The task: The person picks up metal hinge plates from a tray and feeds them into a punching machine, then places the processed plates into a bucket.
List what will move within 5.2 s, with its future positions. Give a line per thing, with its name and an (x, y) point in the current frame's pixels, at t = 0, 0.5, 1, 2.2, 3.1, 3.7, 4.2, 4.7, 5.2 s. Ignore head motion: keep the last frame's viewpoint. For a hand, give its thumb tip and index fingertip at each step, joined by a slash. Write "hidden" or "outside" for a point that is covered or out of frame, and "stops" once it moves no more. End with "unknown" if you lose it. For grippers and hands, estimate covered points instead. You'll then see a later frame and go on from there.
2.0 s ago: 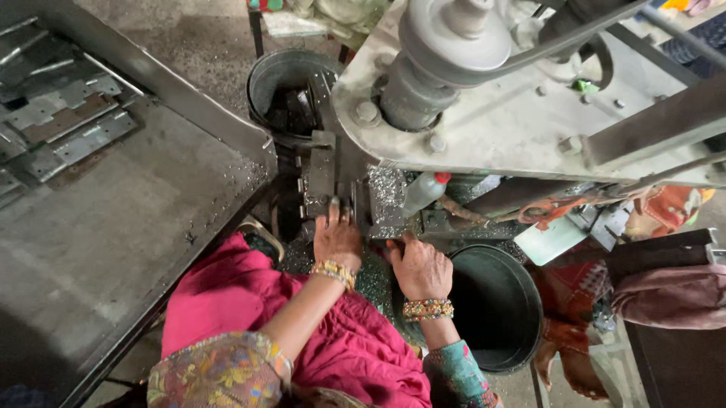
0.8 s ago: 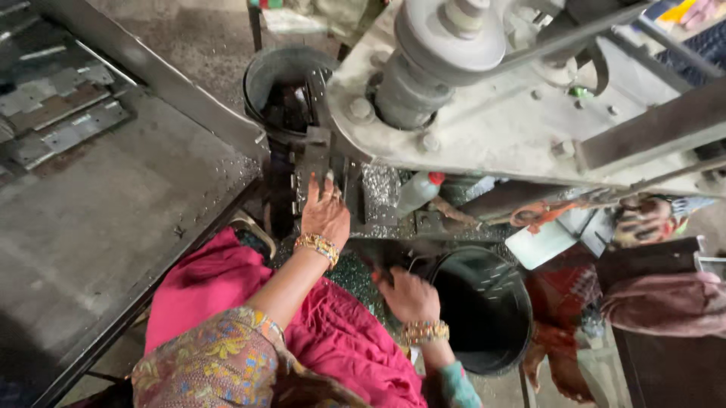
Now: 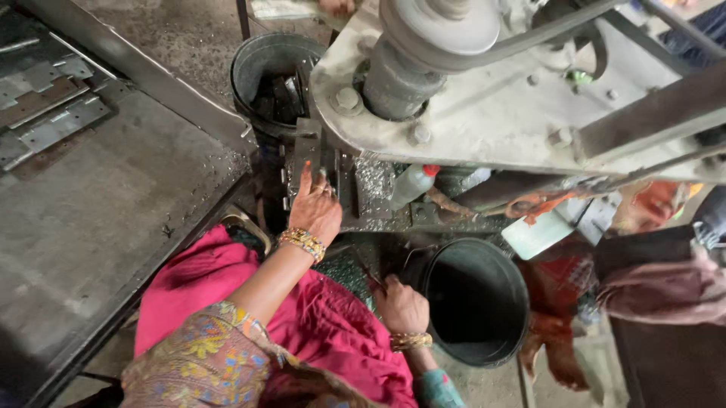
dark metal lever handle: (373, 278) (380, 279) (374, 272) (377, 246) (375, 242) (379, 255) (375, 248) (370, 250) (369, 264)
steel hinge plate: (373, 198) (373, 198) (373, 198) (346, 194) (341, 190) (338, 186) (337, 167) (335, 152) hidden
left hand: (336, 204)/(328, 197) (341, 206)/(336, 193) (340, 187)/(337, 176) (348, 238)/(338, 202) (336, 226)/(331, 214) (340, 217)/(333, 207) (341, 202)/(336, 192) (333, 175)/(328, 176) (339, 203)/(335, 196)
right hand: (375, 281)/(391, 288) (374, 292)/(388, 296) (377, 277)/(391, 282) (391, 232)/(398, 231) (389, 228)/(400, 232) (381, 262)/(398, 280) (380, 262)/(395, 279) (377, 262)/(395, 276) (378, 275)/(392, 280)

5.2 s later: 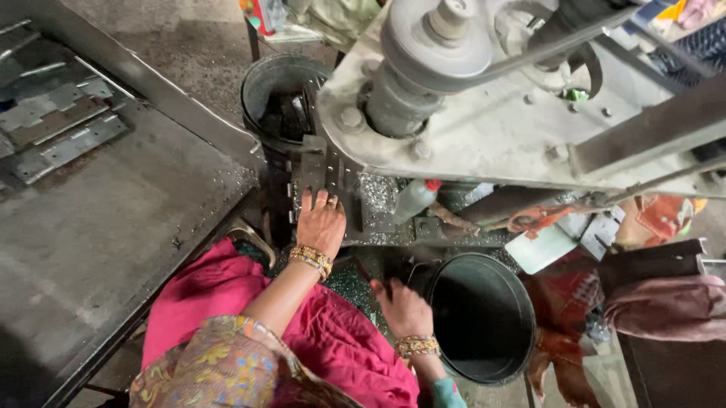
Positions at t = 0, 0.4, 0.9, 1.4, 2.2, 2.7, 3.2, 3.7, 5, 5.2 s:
dark metal lever handle: (368, 275) (386, 268) (419, 267) (408, 261) (377, 258) (377, 257) (374, 273) (371, 255) (373, 291) (379, 273)
steel hinge plate: hidden hidden hidden (166, 167) (210, 192) (342, 213) (343, 198) (342, 192) (336, 166) (337, 162)
shiny steel hinge plate: (70, 147) (70, 147) (105, 137) (131, 136) (138, 149) stops
left hand: (338, 216)/(334, 209) (304, 208)/(299, 201) (134, 160)/(85, 129) (180, 209)/(150, 184) (205, 198)/(196, 185) (338, 244)/(345, 225) (334, 230)/(332, 226) (340, 222)/(333, 213) (338, 186)/(334, 180) (339, 187)/(338, 174)
right hand: (376, 287)/(391, 292) (401, 248)/(410, 242) (439, 237)/(440, 230) (419, 235)/(434, 236) (392, 237)/(406, 247) (387, 241)/(401, 252) (378, 276)/(394, 292) (373, 253)/(391, 262) (382, 298)/(395, 311) (387, 273)/(398, 283)

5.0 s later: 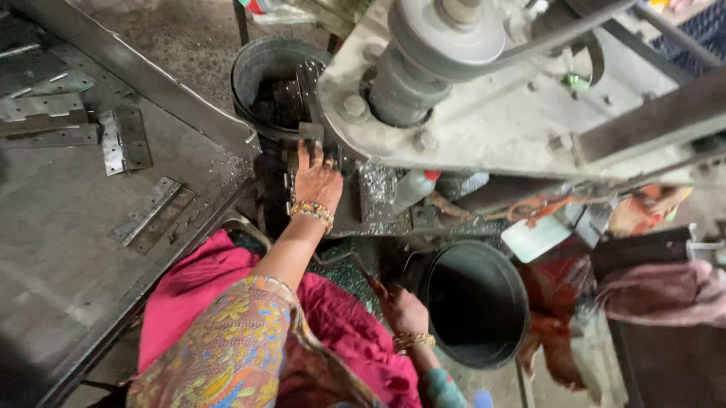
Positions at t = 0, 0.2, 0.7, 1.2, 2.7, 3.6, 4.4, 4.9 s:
dark metal lever handle: (372, 280) (378, 263) (384, 254) (379, 250) (377, 275) (375, 265) (375, 272) (367, 275)
steel hinge plate: (378, 202) (378, 202) (366, 200) (342, 198) (335, 178) (336, 175) (332, 156) (328, 151)
left hand: (337, 175)/(331, 168) (337, 175)/(335, 162) (360, 212)/(370, 197) (344, 233)/(338, 224) (339, 205)/(334, 196) (340, 207)/(332, 203) (331, 182)/(328, 168) (329, 186)/(325, 172)
right hand: (381, 287)/(393, 299) (387, 263)/(397, 272) (407, 223)/(410, 225) (397, 220)/(401, 235) (372, 284)/(387, 285) (377, 273)/(392, 276) (371, 285)/(384, 287) (372, 292)/(385, 293)

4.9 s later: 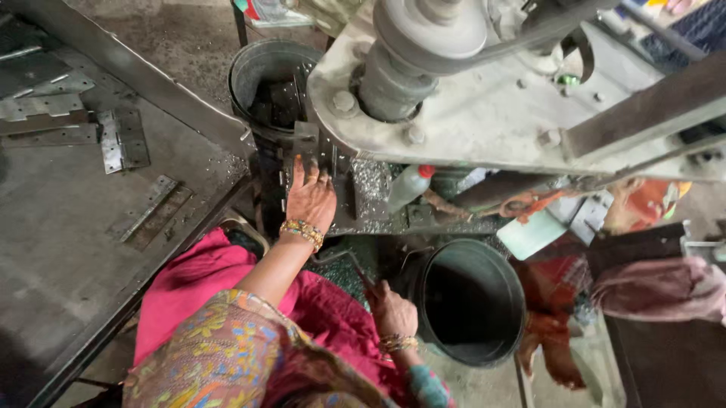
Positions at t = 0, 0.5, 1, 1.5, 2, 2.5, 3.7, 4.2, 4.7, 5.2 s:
dark metal lever handle: (365, 279) (365, 259) (367, 254) (362, 249) (373, 266) (371, 276) (365, 284) (370, 284) (373, 282) (374, 261)
steel hinge plate: (151, 211) (151, 211) (166, 206) (302, 199) (333, 196) (330, 196) (326, 182) (329, 172) (328, 160) hidden
left hand: (327, 190)/(323, 177) (304, 203)/(303, 184) (175, 216)/(155, 199) (302, 193)/(299, 193) (335, 208)/(332, 191) (330, 223)/(330, 200) (326, 214)/(325, 200) (331, 198)/(328, 195) (330, 179)/(331, 162) (341, 221)/(352, 203)
right hand: (370, 295)/(383, 297) (378, 256)/(392, 256) (385, 255)/(389, 248) (370, 255)/(386, 247) (374, 283)/(388, 271) (377, 282)/(388, 282) (367, 295)/(378, 298) (367, 289)/(382, 290) (367, 285)/(381, 288) (391, 232)/(399, 233)

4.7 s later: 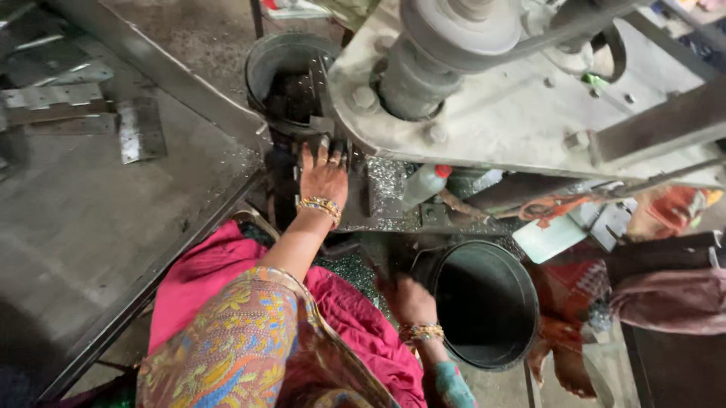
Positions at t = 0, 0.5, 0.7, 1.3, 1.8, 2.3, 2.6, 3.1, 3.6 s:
dark metal lever handle: (383, 274) (387, 253) (389, 254) (383, 270) (375, 258) (380, 276) (375, 257) (378, 246) (378, 258)
steel hinge plate: (386, 197) (371, 197) (351, 180) (345, 183) (339, 179) (342, 170) (341, 172) (341, 162) (339, 156)
left hand: (342, 169)/(344, 152) (353, 212)/(364, 194) (362, 189)/(353, 180) (343, 200)/(339, 187) (343, 202)/(335, 192) (343, 200)/(335, 189) (343, 205)/(336, 198) (346, 194)/(340, 188) (343, 193)/(340, 182)
right hand: (377, 277)/(391, 281) (404, 225)/(412, 226) (407, 223)/(413, 227) (383, 269)/(398, 272) (378, 262)/(399, 276) (382, 266)/(398, 283) (380, 264)/(396, 282) (385, 256)/(404, 273) (381, 264)/(397, 280)

